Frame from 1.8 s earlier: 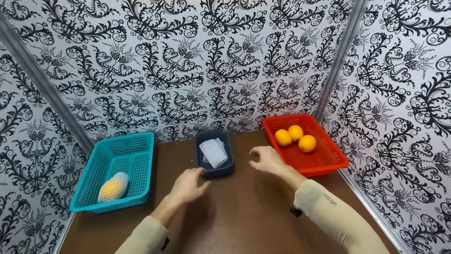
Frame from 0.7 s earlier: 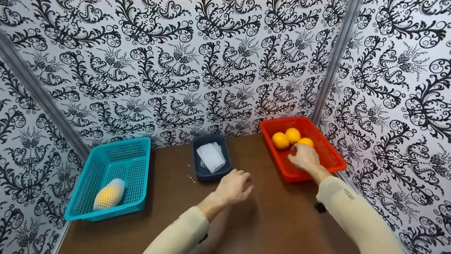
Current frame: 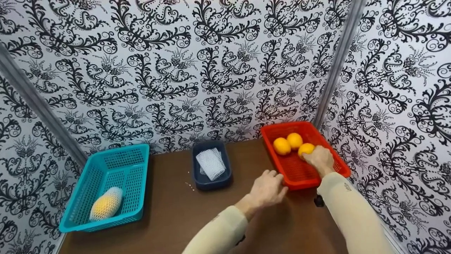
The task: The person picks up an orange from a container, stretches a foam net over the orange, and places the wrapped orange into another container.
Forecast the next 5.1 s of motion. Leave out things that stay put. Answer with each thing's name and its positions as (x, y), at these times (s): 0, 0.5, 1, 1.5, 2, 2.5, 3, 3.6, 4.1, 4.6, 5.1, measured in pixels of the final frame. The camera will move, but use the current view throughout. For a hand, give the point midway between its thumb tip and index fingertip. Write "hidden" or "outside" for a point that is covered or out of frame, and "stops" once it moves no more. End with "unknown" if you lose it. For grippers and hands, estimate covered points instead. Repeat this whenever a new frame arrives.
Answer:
orange: (307, 151) (307, 151) (306, 151) (306, 151) (303, 151) (305, 154) (303, 149) (277, 150) (256, 169) (242, 180) (230, 185)
left hand: (285, 187) (297, 184) (298, 184) (298, 185) (298, 185) (297, 184) (290, 182) (269, 176) (258, 174) (245, 182) (233, 186)
right hand: (310, 156) (316, 154) (314, 152) (311, 151) (308, 152) (308, 154) (305, 149) (279, 150) (255, 169) (242, 180) (235, 185)

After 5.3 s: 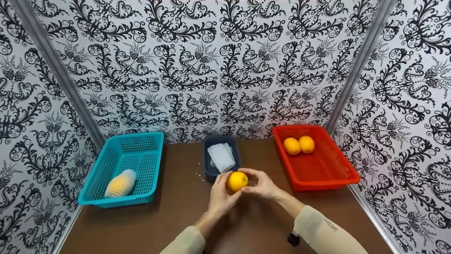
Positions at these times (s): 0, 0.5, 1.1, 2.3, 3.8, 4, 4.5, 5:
orange: (237, 181) (232, 190) (230, 194) stops
left hand: (239, 183) (234, 191) (232, 196) (226, 178) (226, 166) (226, 166) (223, 165) (223, 161)
right hand: (240, 182) (236, 193) (231, 196) stops

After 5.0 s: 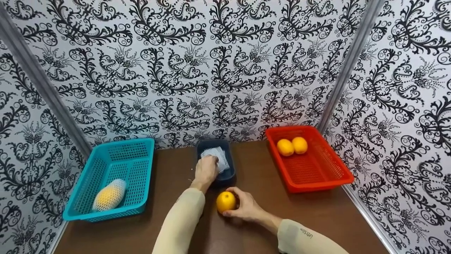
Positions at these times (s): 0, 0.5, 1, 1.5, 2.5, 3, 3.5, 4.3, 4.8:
white foam net: (215, 159) (216, 159) (216, 161) (219, 162) (226, 182) (224, 183) (222, 192) (228, 194) (228, 198)
left hand: (217, 166) (214, 156) (211, 156) (210, 158) (212, 182) (217, 182) unknown
right hand: (226, 204) (226, 206) (227, 206) (232, 190) (240, 179) (237, 178) (231, 183) (233, 186) (233, 189)

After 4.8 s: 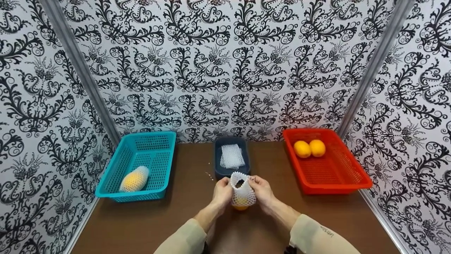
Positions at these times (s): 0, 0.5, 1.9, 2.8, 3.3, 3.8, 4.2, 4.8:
orange: (241, 201) (241, 201) (238, 197) (235, 192) (234, 191) (240, 189) stops
left hand: (237, 186) (233, 186) (226, 188) (234, 190) unknown
right hand: (247, 183) (250, 188) (248, 190) (247, 185) (245, 183) (238, 189) stops

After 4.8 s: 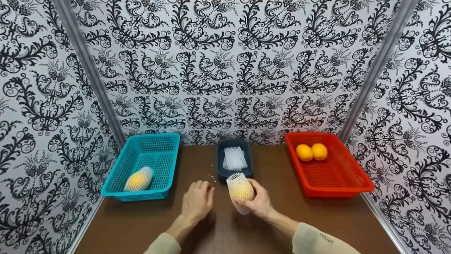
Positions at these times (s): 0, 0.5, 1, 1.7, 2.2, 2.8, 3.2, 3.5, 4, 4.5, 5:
orange: (242, 192) (242, 191) (237, 190) (220, 172) (197, 162) (164, 160) (153, 171) (153, 178) (153, 181) (158, 180) (157, 180)
white foam net: (241, 193) (240, 191) (235, 191) (219, 172) (195, 162) (161, 160) (151, 171) (151, 177) (153, 181) (158, 178) (159, 178)
left hand: (213, 192) (191, 188) (174, 187) (170, 187) (170, 187) (170, 186) (168, 189) stops
right hand: (240, 192) (239, 192) (235, 191) (219, 174) (194, 164) (165, 162) (155, 169) (153, 176) (152, 180) (167, 180) (205, 183)

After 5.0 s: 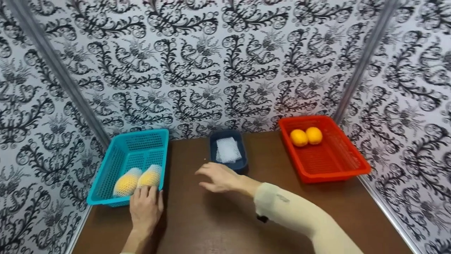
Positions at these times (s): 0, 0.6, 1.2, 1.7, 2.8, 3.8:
left hand: (159, 192) (172, 188) (207, 171) (219, 168) (277, 164) (308, 177)
right hand: (199, 181) (252, 170) (277, 158) (285, 153) (305, 142) (302, 137)

